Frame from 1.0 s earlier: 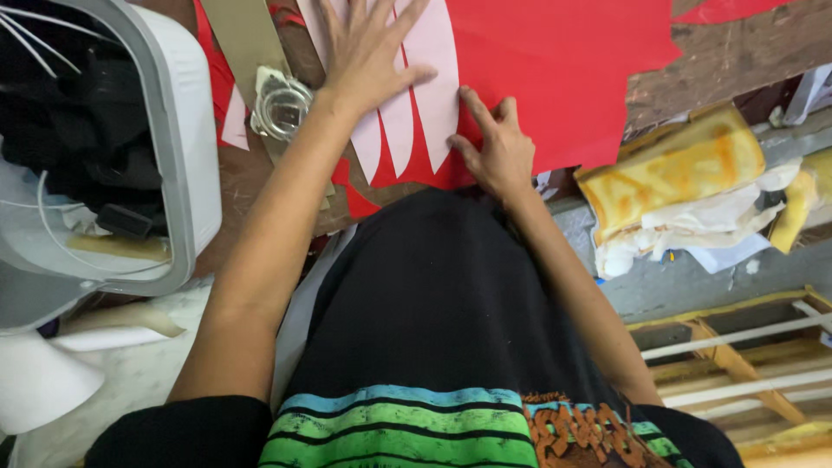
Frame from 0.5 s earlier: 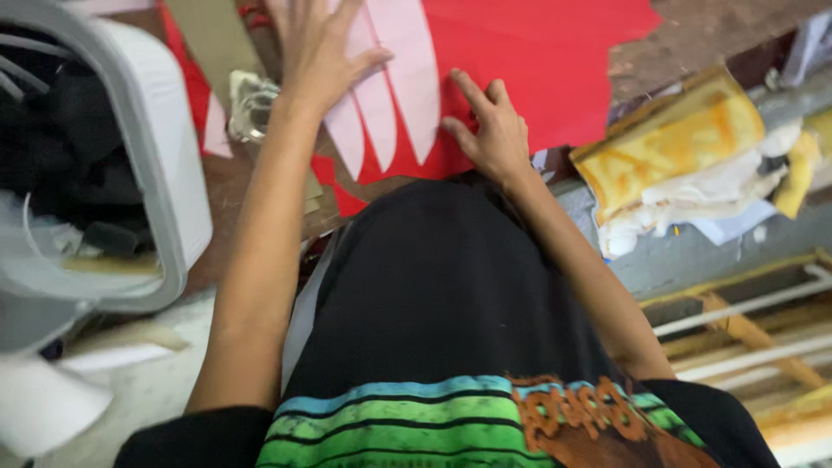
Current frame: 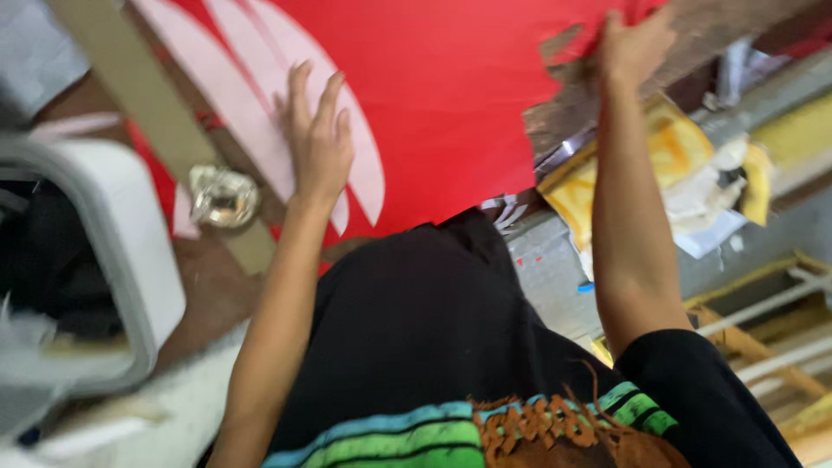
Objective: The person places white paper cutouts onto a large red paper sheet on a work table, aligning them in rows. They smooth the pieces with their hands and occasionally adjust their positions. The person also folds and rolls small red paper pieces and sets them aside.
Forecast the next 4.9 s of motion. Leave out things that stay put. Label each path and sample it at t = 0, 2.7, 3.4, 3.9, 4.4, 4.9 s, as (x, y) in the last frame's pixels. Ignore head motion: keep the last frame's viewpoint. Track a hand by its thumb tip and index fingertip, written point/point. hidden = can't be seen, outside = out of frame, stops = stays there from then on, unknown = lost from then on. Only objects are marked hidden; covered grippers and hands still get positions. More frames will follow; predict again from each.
left hand: (346, 116)/(341, 80) (370, 129)/(341, 78) (356, 146)/(310, 90) (356, 142)/(312, 90) (290, 164)/(279, 123) (307, 187)/(266, 130)
right hand: (617, 1)/outside (419, 198)/(412, 156) (418, 194)/(415, 146) (420, 195)/(418, 147) (423, 193)/(419, 146) (426, 193)/(422, 145)

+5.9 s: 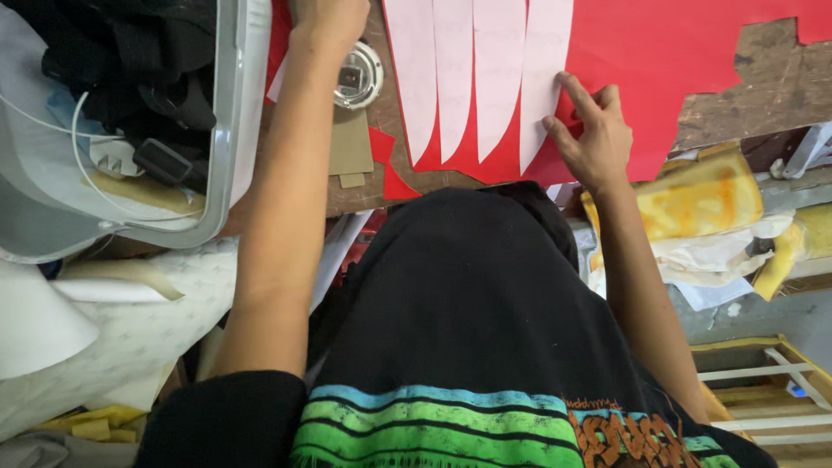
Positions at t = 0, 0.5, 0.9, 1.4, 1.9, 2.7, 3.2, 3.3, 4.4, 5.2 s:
red and white paper scrap: (283, 141) (283, 199) (284, 242) hidden hidden hidden hidden hidden hidden hidden
small jagged red scrap: (389, 166) (389, 166) (389, 166) (387, 152) (370, 232) hidden hidden hidden hidden hidden
red scrap with long thin tail: (279, 29) (279, 29) (279, 29) (279, 29) (279, 29) (279, 29) (279, 29) (279, 29) (299, 150) (332, 217)
right hand: (545, 125)/(564, 76) (550, 125)/(567, 77) (553, 124)/(569, 76) (558, 122)/(572, 75) (556, 121)/(571, 73) (556, 116)/(575, 69) (557, 112)/(576, 66) (557, 112)/(576, 67) (568, 110)/(578, 66) (570, 108)/(581, 65)

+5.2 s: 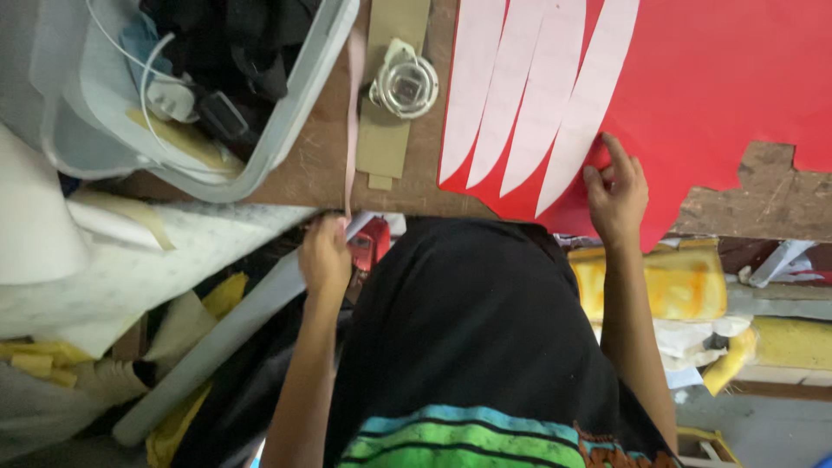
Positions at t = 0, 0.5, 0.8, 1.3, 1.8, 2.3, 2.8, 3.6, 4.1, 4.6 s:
white leaf-shaped cutout: hidden hidden hidden hidden hidden outside outside outside outside (795, 36)
left hand: (341, 228)/(340, 224) (398, 188)/(410, 175) (493, 130)/(506, 106) (507, 166)/(530, 115) (584, 177)/(604, 136) (759, 131)/(783, 92) (764, 106)/(762, 72) (754, 87)/(755, 61) (676, 171)/(684, 145) (586, 197)/(562, 186)
right hand: (588, 173)/(607, 139) (593, 167)/(618, 128) (575, 169)/(610, 125) (573, 174)/(606, 131) (662, 215)/(689, 202) outside outside outside unknown

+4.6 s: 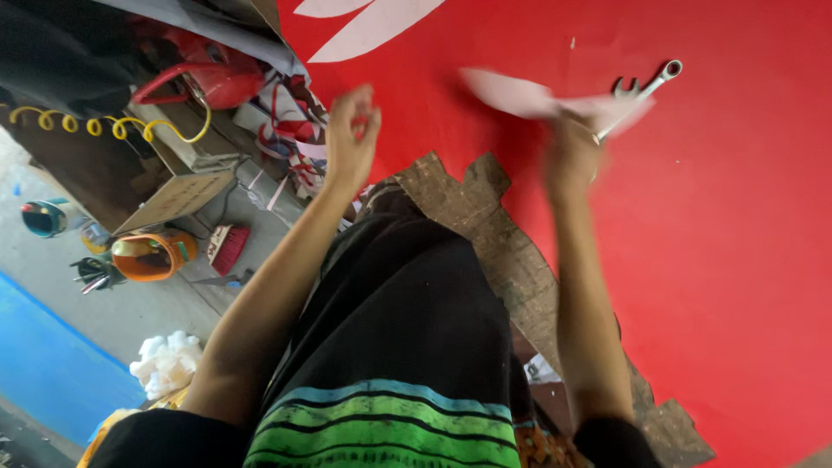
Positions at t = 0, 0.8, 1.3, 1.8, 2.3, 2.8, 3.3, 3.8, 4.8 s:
white leaf-shaped cutout: (559, 104) (440, 44) (438, 41) (410, 44) stops
flared white cutout with pointed end: outside outside outside outside outside outside (740, 219) (536, 166) (456, 77)
left hand: (379, 114)/(371, 89) (374, 94)/(376, 65) (366, 100)/(365, 75) (395, 126)/(405, 107) (494, 166)/(510, 153) (505, 186)/(513, 163) (452, 197)/(460, 175) (477, 205)/(493, 163) (366, 109)/(363, 97)
right hand: (569, 129)/(568, 120) (463, 65)/(491, 30) (473, 58)/(505, 24) (588, 132)/(645, 131) (670, 159)/(696, 165) outside unknown

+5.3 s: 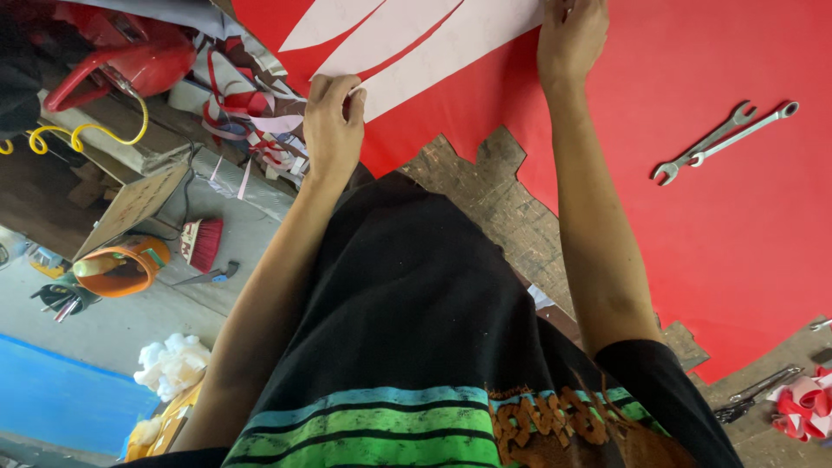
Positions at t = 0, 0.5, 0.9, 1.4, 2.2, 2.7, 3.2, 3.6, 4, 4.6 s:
long tapered white cutout with red back: hidden hidden hidden hidden hidden outside (781, 140) (675, 102) (571, 84) (530, 84)
left hand: (362, 93)/(356, 82) (361, 98)/(351, 68) (348, 104)/(318, 68) (299, 109)/(275, 82) (457, 159)/(465, 147) (468, 178)/(475, 164) (436, 198)/(442, 182) (455, 149)/(457, 125) (484, 134)/(473, 92) (446, 131)/(440, 101)
right hand: outside/(567, 5) outside outside (533, 14)/outside (627, 178)/(636, 171) (793, 191)/(809, 191) (793, 172)/(812, 155) (606, 145)/(614, 110) (520, 132)/(506, 118) (577, 81)/(595, 44)

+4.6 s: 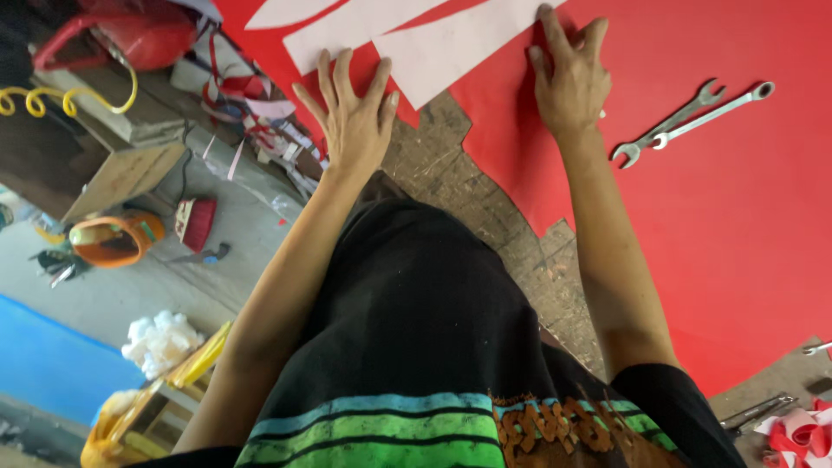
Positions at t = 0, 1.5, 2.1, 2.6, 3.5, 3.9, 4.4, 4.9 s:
flared white cutout with pointed end: (364, 21) (364, 21) (364, 21) (364, 21) outside outside (365, 13) (365, 13)
long tapered white cutout with red back: (468, 42) (466, 22) (455, 36) (455, 36) (455, 36) (455, 36) (440, 52) (449, 52)
left hand: (394, 96)/(387, 63) (389, 104)/(363, 69) (290, 147)/(265, 117) (284, 147)/(274, 116) (332, 67)/(322, 25) (351, 68)/(341, 21) (287, 54)/(285, 24) (312, 84)/(316, 54)
right hand: (532, 51)/(546, 8) (519, 38)/outside (551, 43)/(580, 1) (546, 53)/(574, 17) outside outside (490, 54)/(536, 14) (481, 70)/(536, 26)

